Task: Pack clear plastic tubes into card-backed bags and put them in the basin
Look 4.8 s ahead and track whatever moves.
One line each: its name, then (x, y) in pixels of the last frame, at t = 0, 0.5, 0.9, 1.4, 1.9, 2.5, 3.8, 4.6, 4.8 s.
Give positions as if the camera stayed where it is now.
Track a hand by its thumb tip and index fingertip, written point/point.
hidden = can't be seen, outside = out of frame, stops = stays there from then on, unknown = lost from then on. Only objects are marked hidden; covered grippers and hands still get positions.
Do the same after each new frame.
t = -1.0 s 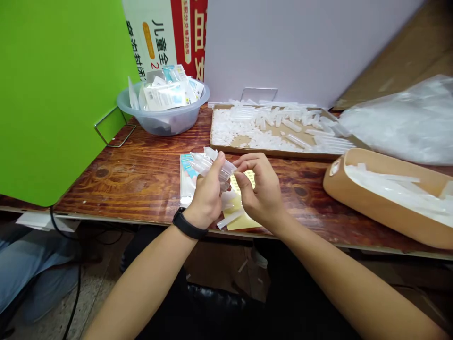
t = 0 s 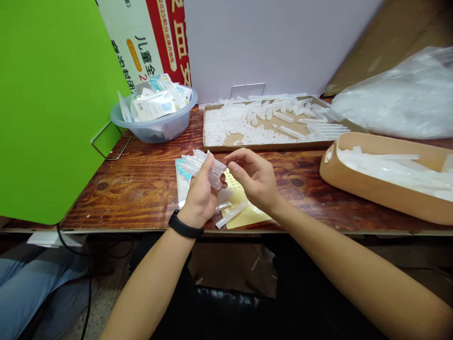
bunch of clear plastic tubes: (210, 165) (206, 160) (230, 144) (243, 137) (228, 150) (218, 162) (234, 167) (225, 155) (211, 159)
bunch of clear plastic tubes: (197, 170) (197, 167) (203, 168) (232, 158) hidden hidden (242, 159) hidden hidden
clear bag with blue and white card: (186, 181) (186, 181) (186, 181) (186, 181) (186, 181) (186, 181) (197, 173) (217, 148) (206, 154)
white adhesive backing strip: hidden hidden hidden hidden hidden hidden (224, 156) (276, 160) (262, 166)
left hand: (212, 152)/(217, 162) (215, 152)/(221, 152) (219, 151)/(223, 151) (242, 161)/(228, 141) (222, 149)/(218, 149) (216, 143)/(212, 149) (222, 173)/(223, 165) (203, 153)/(191, 141) (201, 149)/(203, 145)
right hand: (226, 164)/(226, 164) (217, 170)/(215, 162) (239, 148)/(241, 143) (252, 140)/(255, 134) (236, 151)/(238, 148) (225, 164)/(225, 159) (243, 169)/(240, 166) (237, 155)/(231, 151) (225, 164)/(220, 156)

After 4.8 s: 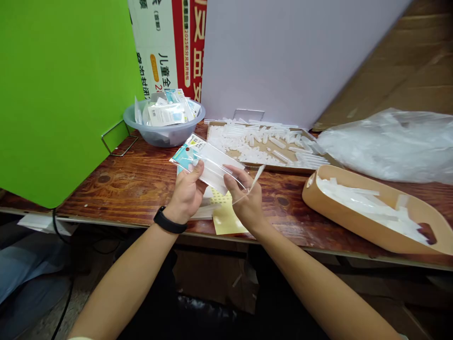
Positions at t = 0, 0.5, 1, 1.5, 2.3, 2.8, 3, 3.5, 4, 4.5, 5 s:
bunch of clear plastic tubes: (213, 168) (208, 164) (210, 166) (195, 162) (197, 192) (199, 215) (203, 212) hidden hidden hidden hidden
clear bag with blue and white card: (207, 163) (204, 160) (210, 166) (198, 164) (223, 187) (209, 205) (210, 201) (217, 191) (241, 132) (221, 152) (242, 164)
white adhesive backing strip: (255, 180) (248, 177) (258, 193) (241, 179) (266, 187) (233, 173) (222, 161) (226, 158) hidden hidden hidden
left hand: (207, 158)/(208, 155) (201, 154)/(201, 153) (214, 163)/(213, 160) (202, 155)/(199, 156) (210, 174)/(204, 151) (210, 172)/(208, 179) (200, 164)/(199, 171) (202, 164)/(202, 170) (205, 168)/(195, 157) (196, 163)/(195, 168) (211, 177)/(216, 183)
right hand: (225, 174)/(221, 166) (221, 181)/(223, 166) (220, 177)/(222, 169) (220, 177)/(221, 168) (227, 191)/(231, 195) (232, 176)/(225, 192) (227, 178)/(221, 172) (240, 170)/(234, 174) (236, 176)/(247, 156) (228, 176)/(230, 175) (224, 183)/(219, 180)

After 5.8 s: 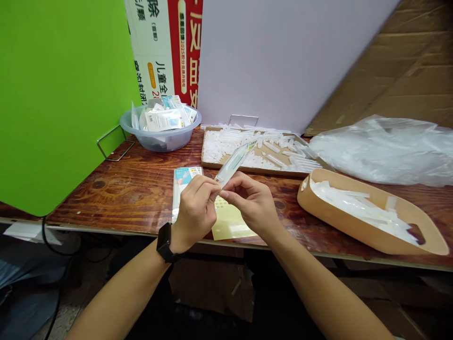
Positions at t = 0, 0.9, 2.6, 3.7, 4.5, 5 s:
clear bag with blue and white card: (235, 163) (232, 171) (216, 196) (212, 171) (221, 171) (227, 173)
white adhesive backing strip: hidden hidden hidden (210, 204) (221, 198) (228, 200)
left hand: (217, 190)/(223, 194) (214, 186)/(217, 191) (216, 192)/(212, 176) unknown
right hand: (219, 192)/(225, 194) (232, 178)/(237, 184) (220, 218)/(209, 196) (210, 192)/(212, 195) (219, 186)/(218, 190) (224, 188)/(225, 192)

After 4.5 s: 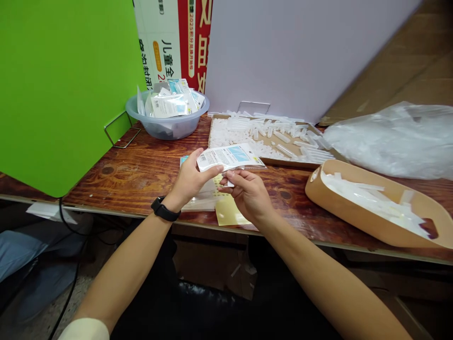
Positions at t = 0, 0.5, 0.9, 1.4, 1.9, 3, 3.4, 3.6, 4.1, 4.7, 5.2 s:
bunch of clear plastic tubes: (237, 167) (237, 167) (237, 167) (237, 167) (237, 167) (237, 167) (237, 167) (237, 167) (237, 167) (235, 166) (220, 184)
clear bag with blue and white card: (229, 158) (235, 160) (233, 168) (248, 169) (250, 176) (147, 103) (146, 95) (143, 102) stops
white adhesive backing strip: (229, 184) (235, 187) (238, 188) (246, 197) (257, 208) (281, 185) hidden hidden hidden hidden hidden
left hand: (222, 166)/(207, 149) (226, 182)/(214, 153) (217, 180)/(213, 153) (216, 184)/(240, 172) (230, 204)/(254, 196) (162, 104)/(159, 105) (170, 96)/(156, 92) (199, 118)/(190, 100) (281, 265)/(296, 248) (239, 206)/(247, 193) (220, 165)/(214, 179)
right hand: (227, 173)/(225, 177) (232, 175)/(232, 179) (233, 175)/(234, 184) (239, 178)/(242, 188) (251, 188)/(250, 195) (289, 174)/(277, 174) (371, 181)/(361, 178) (369, 172)/(355, 185) (270, 157)/(271, 164) (238, 169)/(237, 165) (217, 187)/(213, 177)

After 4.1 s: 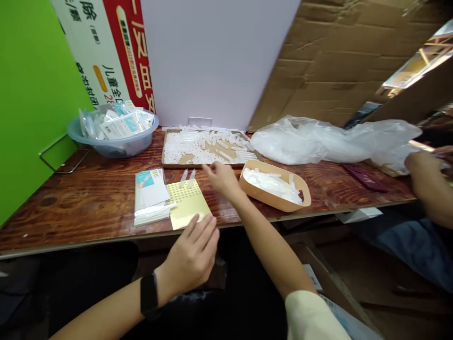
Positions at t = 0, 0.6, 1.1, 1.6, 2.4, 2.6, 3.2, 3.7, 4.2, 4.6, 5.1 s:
bunch of clear plastic tubes: (188, 178) (185, 176) (166, 195) (164, 186) (173, 183) (171, 185) (162, 179) (151, 189) (153, 189) (138, 183) (146, 183)
clear bag with blue and white card: (151, 190) (151, 190) (151, 190) (151, 190) (151, 187) (149, 185) (161, 173) (150, 182) (155, 182) (147, 179) (156, 180)
left hand: (212, 248)/(219, 232) (180, 210)/(186, 198) (164, 180)/(163, 192) (156, 173)/(155, 181) (145, 193)/(148, 199) (143, 188)/(148, 192) (178, 200)/(183, 190) (146, 178)/(142, 176) (151, 180)/(147, 174) (141, 177)/(137, 173) (152, 182)/(147, 173)
right hand: (206, 166)/(210, 171) (186, 178)/(187, 174) (162, 199)/(162, 190) (167, 188)/(170, 183) (181, 183)/(181, 178) (176, 184)/(179, 181) (173, 183)/(172, 179) (162, 193)/(163, 187) (162, 196)/(164, 184) (163, 194)/(168, 184) (159, 197)/(164, 200)

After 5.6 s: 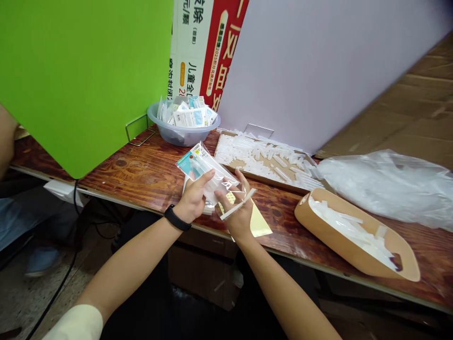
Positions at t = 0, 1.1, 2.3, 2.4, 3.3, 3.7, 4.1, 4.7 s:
bunch of clear plastic tubes: (205, 175) (203, 172) (206, 229) (207, 229) (220, 204) hidden hidden hidden
clear bag with blue and white card: (208, 175) (206, 174) (217, 223) (217, 223) (226, 196) (233, 180) (238, 161) (232, 171)
left hand: (215, 169)/(208, 163) (216, 171)/(204, 162) (235, 196)/(235, 198) (235, 196)/(235, 199) (220, 170)/(220, 174) (225, 176)/(223, 180) (219, 177)/(216, 168) (210, 171)/(207, 172)
right hand: (218, 191)/(222, 181) (221, 186)/(218, 195) (227, 212)/(237, 220) (226, 212)/(237, 221) (248, 177)/(242, 183) (252, 186)/(249, 189) (233, 191)/(243, 182) (231, 191)/(231, 197)

